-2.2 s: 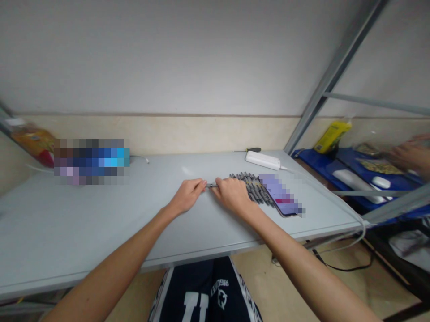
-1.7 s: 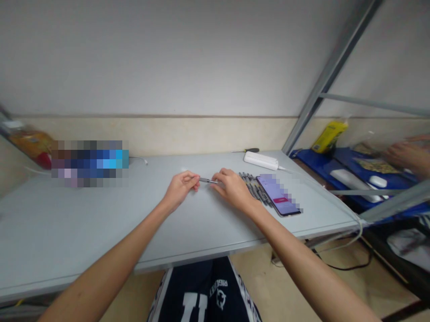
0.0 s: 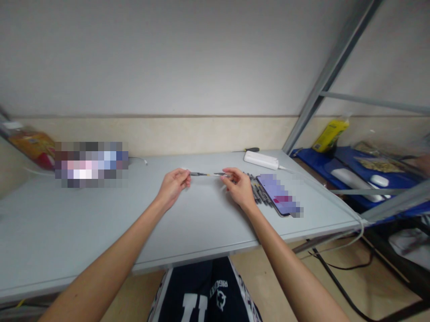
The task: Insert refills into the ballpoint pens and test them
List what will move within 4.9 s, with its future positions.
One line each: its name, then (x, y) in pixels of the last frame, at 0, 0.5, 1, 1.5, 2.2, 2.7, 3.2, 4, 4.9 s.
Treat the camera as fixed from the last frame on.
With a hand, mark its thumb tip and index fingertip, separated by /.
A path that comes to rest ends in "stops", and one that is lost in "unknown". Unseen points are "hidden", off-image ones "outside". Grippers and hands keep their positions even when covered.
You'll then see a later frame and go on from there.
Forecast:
right hand: (222, 176)/(222, 171) (235, 171)/(235, 167) (232, 173)/(231, 169) (228, 174)/(228, 169) (224, 174)/(225, 191) (222, 177)/(223, 187) (222, 176)/(219, 182) (226, 174)/(225, 188) (219, 179)/(221, 195)

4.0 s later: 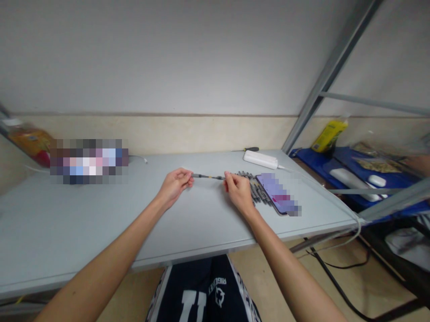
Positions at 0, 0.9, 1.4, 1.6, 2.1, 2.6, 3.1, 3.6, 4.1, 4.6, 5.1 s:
black ballpoint pen: (210, 177) (207, 180) (207, 181) (208, 181) (210, 179) (213, 178) (209, 178) (213, 177) (234, 171) stops
left hand: (194, 174)/(191, 175) (195, 176)/(192, 177) (193, 175)/(191, 176) (194, 175)/(191, 176) (195, 174)/(192, 176) (200, 177)/(197, 178) (200, 178)/(200, 176) (207, 185)/(207, 180) (204, 185)/(204, 186) (198, 183)/(199, 185) (196, 181)/(196, 184)
right hand: (226, 172)/(224, 187) (219, 178)/(220, 193) (216, 182)/(216, 189) (218, 181)/(220, 194) (221, 176)/(226, 190) (225, 170)/(228, 183) (220, 174)/(222, 187) (225, 168)/(226, 174) (245, 142)/(237, 153) (241, 143)/(242, 157) (240, 145)/(243, 157)

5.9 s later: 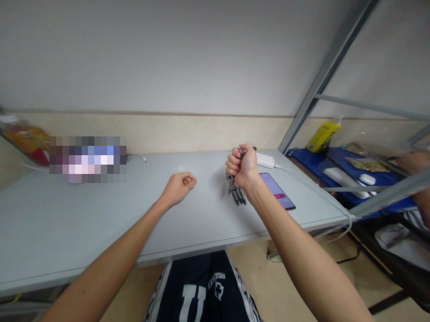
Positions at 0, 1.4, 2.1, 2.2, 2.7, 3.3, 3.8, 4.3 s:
right hand: (239, 145)/(242, 156) (221, 179)/(232, 171) (221, 177)/(234, 172) (221, 178)/(234, 173) (221, 179)/(235, 175) (221, 179)/(234, 175) stops

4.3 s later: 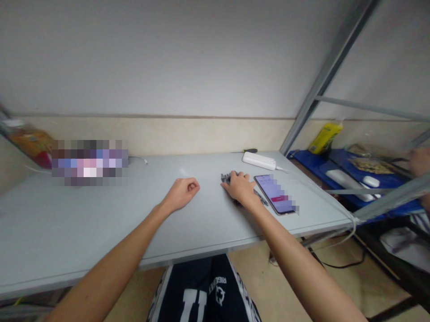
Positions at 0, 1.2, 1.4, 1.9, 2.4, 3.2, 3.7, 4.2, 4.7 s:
bunch of black ballpoint pens: (239, 190) (231, 190) (231, 190) (232, 186) (222, 180) (200, 178) stops
left hand: (198, 187)/(199, 191) (198, 187)/(199, 192) (198, 187)/(199, 192) (198, 187)/(199, 192) (201, 187)/(202, 189) (211, 201)/(215, 178) (212, 194)/(214, 177) stops
right hand: (222, 183)/(232, 176) (226, 185)/(225, 172) (228, 184)/(225, 171) (228, 184)/(228, 166) (214, 173)/(214, 155) (190, 178)/(196, 153) (191, 181)/(193, 162) (190, 181)/(195, 163) (187, 181)/(195, 162)

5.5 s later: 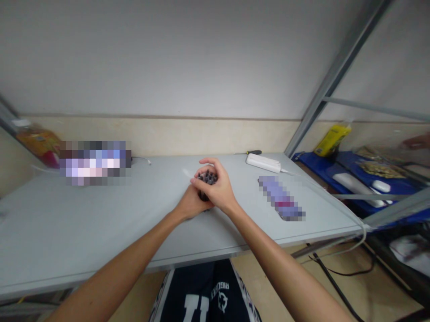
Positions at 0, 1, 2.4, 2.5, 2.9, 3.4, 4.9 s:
bunch of black ballpoint pens: (206, 183) (204, 183) (208, 191) (207, 192) (204, 189) (185, 189) (150, 193)
left hand: (218, 200)/(217, 176) (215, 196)/(215, 178) (217, 201)/(220, 190) (218, 200)/(220, 186) (209, 194)/(205, 188) (189, 193)/(185, 190) (167, 193)/(152, 181)
right hand: (192, 180)/(201, 164) (188, 175)/(195, 171) (203, 168)/(207, 180) (205, 167)/(208, 179) (210, 167)/(208, 178) (207, 172)/(207, 171) (213, 186)/(213, 177)

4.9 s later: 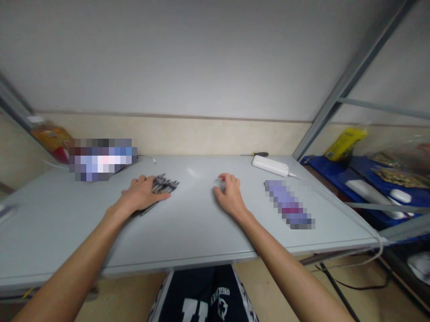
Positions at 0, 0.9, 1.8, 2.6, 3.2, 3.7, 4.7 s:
bunch of black ballpoint pens: (154, 192) (148, 193) (142, 196) stops
black ballpoint pen: hidden hidden (168, 195) (212, 187) (221, 188) (216, 190) (216, 183)
left hand: (171, 193)/(157, 180) (160, 193)/(153, 176) (171, 194)/(166, 197) (206, 192)/(206, 189) (217, 188)/(218, 188) (208, 191)/(208, 195) (211, 183)/(211, 188)
right hand: (217, 187)/(218, 178) (217, 188)/(217, 179) (216, 189)/(216, 181) (220, 186)/(219, 185) (223, 189)/(224, 193) (219, 192)/(220, 197) (219, 186)/(223, 186)

